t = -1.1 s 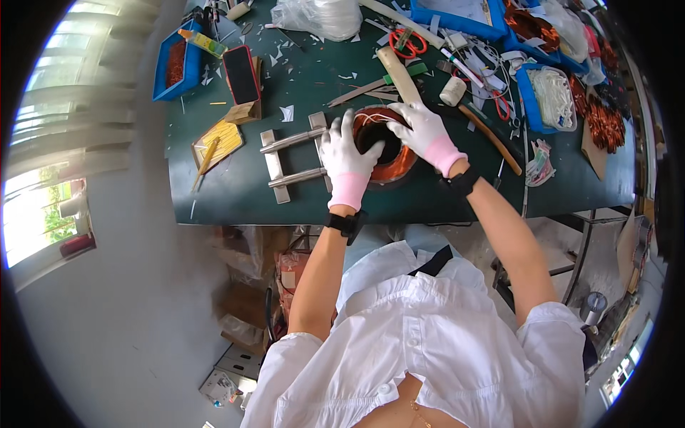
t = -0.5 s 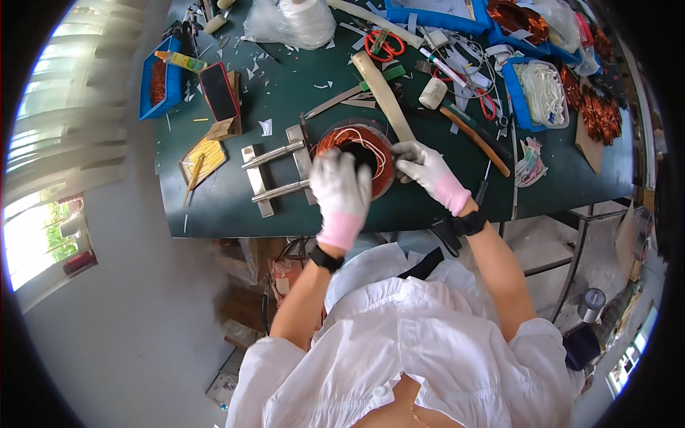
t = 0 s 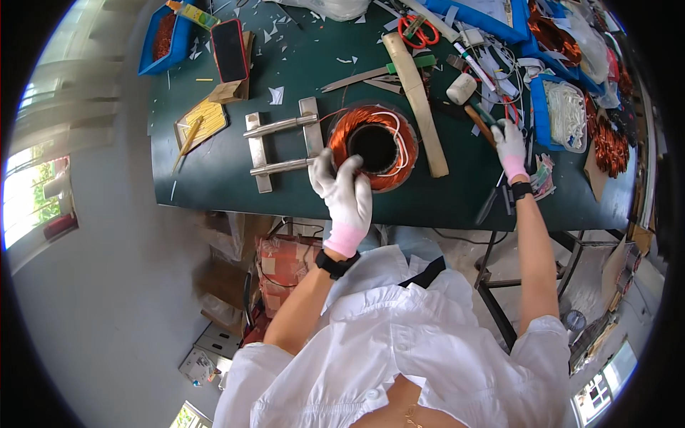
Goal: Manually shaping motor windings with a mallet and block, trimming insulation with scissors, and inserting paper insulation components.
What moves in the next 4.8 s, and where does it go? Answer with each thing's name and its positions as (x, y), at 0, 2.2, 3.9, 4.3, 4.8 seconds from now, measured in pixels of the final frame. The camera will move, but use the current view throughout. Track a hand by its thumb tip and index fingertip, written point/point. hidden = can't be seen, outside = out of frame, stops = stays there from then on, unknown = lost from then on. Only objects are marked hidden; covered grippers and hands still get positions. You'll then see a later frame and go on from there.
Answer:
motor stator with copper windings: (372, 148) (377, 144) (379, 145) (379, 144) (387, 141)
white mallet with teal handle: (473, 101) (405, 103) hidden hidden hidden
left hand: (359, 175)/(357, 161) (349, 164)/(350, 155) (356, 155)/(361, 139) (361, 153)/(367, 138) (356, 152)/(360, 140)
right hand: (493, 127)/(499, 123) (470, 133)/(469, 124) (508, 93)/(516, 103) (483, 72)/(497, 87) (475, 154)/(477, 152)

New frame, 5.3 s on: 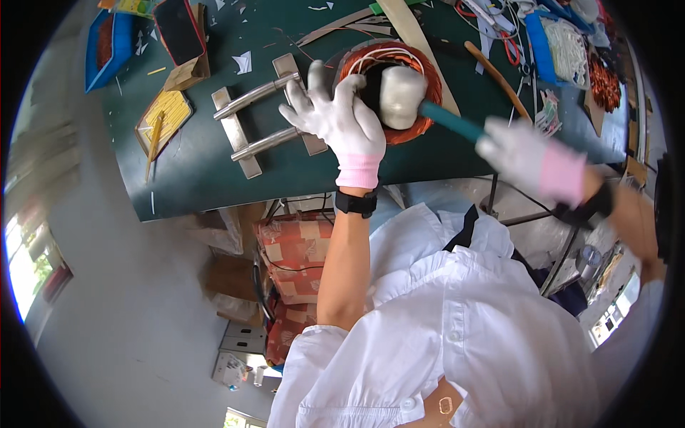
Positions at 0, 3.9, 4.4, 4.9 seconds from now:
motor stator with copper windings: (386, 92) (402, 89) (388, 95) (380, 93)
white mallet with teal handle: (428, 108) (448, 102) (486, 46) (494, 57)
left hand: (363, 91)/(371, 77) (372, 93)/(379, 80) (372, 151)/(366, 141) (198, 143)/(211, 132)
right hand: (493, 132)/(505, 136) (496, 135)/(504, 131) (504, 85)/(503, 87) (412, 90)/(412, 49)

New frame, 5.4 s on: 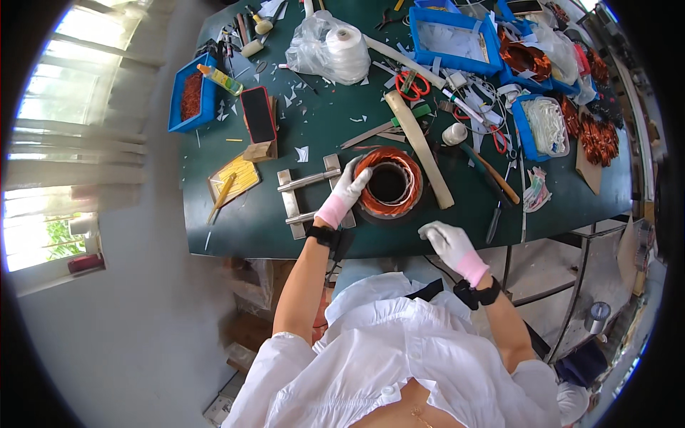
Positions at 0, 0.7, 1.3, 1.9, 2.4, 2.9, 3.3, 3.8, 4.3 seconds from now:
motor stator with copper windings: (389, 183) (387, 189) (385, 186) (381, 187) (373, 183) (384, 186) (381, 190) (385, 194) (389, 192)
long pale wooden stick: (422, 148) (422, 148) (422, 148) (422, 148) (422, 148) (425, 137) (461, 176) (472, 174) (471, 182)
left hand: (369, 168)/(366, 158) (247, 199)/(252, 188) (346, 165)/(361, 163) (341, 192)/(347, 191) (380, 187)/(378, 188) (377, 210)/(385, 201) (388, 173)/(393, 161) (383, 170)/(384, 162) (369, 172)/(366, 165)
right hand: (429, 231)/(426, 228) (462, 180)/(451, 178) (416, 152)/(406, 154) (374, 190)/(376, 188) (441, 224)/(436, 216) (417, 170)/(429, 147) (445, 209)/(448, 196) (442, 218)/(450, 214) (455, 217)/(460, 211)

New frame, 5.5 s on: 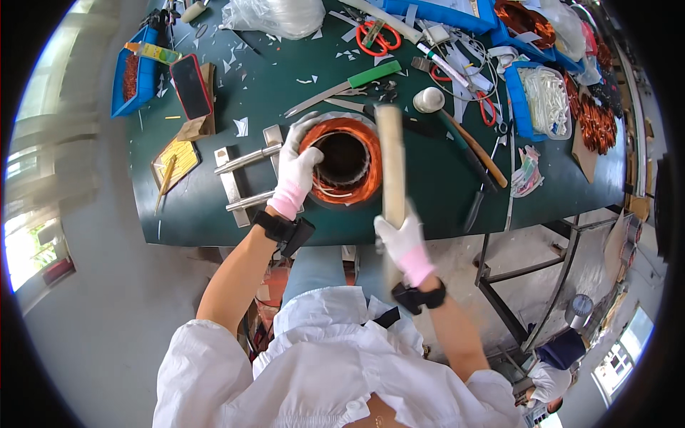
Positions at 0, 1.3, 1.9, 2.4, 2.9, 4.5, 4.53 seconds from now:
motor stator with copper windings: (340, 159) (342, 158) (331, 161) (333, 163) (346, 161) (344, 172) (340, 173)
long pale wooden stick: (394, 193) (435, 178) (426, 175) (397, 189) (405, 145) (402, 187) (401, 188)
left hand: (317, 158)/(323, 124) (310, 162)/(295, 147) (309, 172)/(287, 152) (333, 185)/(295, 185) (318, 165)/(311, 134) (317, 167)/(308, 139) (317, 168)/(306, 140)
right hand: (404, 205)/(411, 201) (414, 199)/(422, 194) (398, 204)/(407, 199) (399, 208)/(411, 192) (437, 164)/(440, 133) (419, 203)/(427, 187) (414, 208)/(422, 192)

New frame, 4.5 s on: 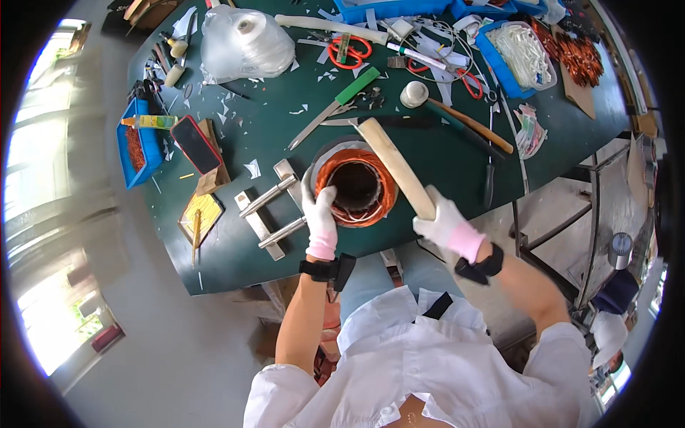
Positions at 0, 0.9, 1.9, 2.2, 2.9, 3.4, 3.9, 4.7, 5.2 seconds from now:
motor stator with copper windings: (353, 186) (355, 172) (357, 178) (354, 180) (352, 177) (358, 177) (351, 178) (357, 180) (360, 182)
long pale wooden stick: (410, 184) (420, 173) (409, 110) (426, 136) (409, 163) (363, 105) (422, 134) (393, 140) (407, 162)
left hand: (330, 187)/(314, 164) (345, 185)/(317, 190) (334, 166)/(329, 149) (328, 170)/(321, 152) (330, 179)/(311, 175) (333, 175)/(319, 151) (327, 186)/(311, 164) (329, 166)/(321, 150) (334, 171)/(323, 153)
right hand: (430, 198)/(434, 181) (429, 202)/(437, 180) (435, 140)/(422, 120) (431, 179)/(435, 159) (435, 190)/(436, 161) (402, 124)/(382, 103) (431, 173)/(433, 152) (435, 144)/(417, 119) (434, 183)/(432, 152)

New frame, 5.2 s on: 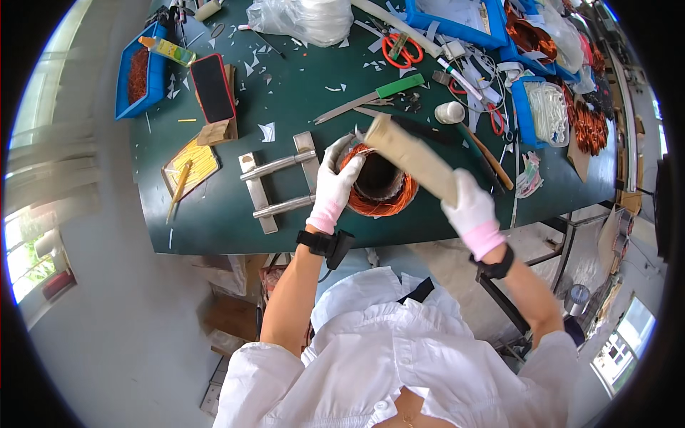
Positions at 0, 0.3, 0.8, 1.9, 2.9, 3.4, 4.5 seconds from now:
motor stator with copper windings: (379, 177) (377, 172) (376, 169) (430, 194) (413, 198) (418, 202) (407, 203)
long pale wooden stick: (428, 171) (427, 134) (427, 122) stops
red-handled scissors: (496, 118) (496, 118) (496, 118) (496, 118) (508, 142) (508, 152) (508, 152)
white plug with cable: (507, 72) (507, 72) (507, 72) (507, 72) (507, 72) (507, 72) (580, 80)
left hand: (359, 158)/(350, 138) (360, 155)/(350, 134) (331, 158)/(338, 159) (412, 176)/(410, 172) (394, 185)/(389, 180) (395, 191)/(394, 186) (381, 191)/(380, 176)
right hand: (446, 197)/(455, 170) (431, 157)/(440, 139) (343, 209)/(362, 171) (492, 190)/(489, 190) (503, 148)/(507, 139) (471, 89)/(467, 82) (590, 92)/(582, 82)

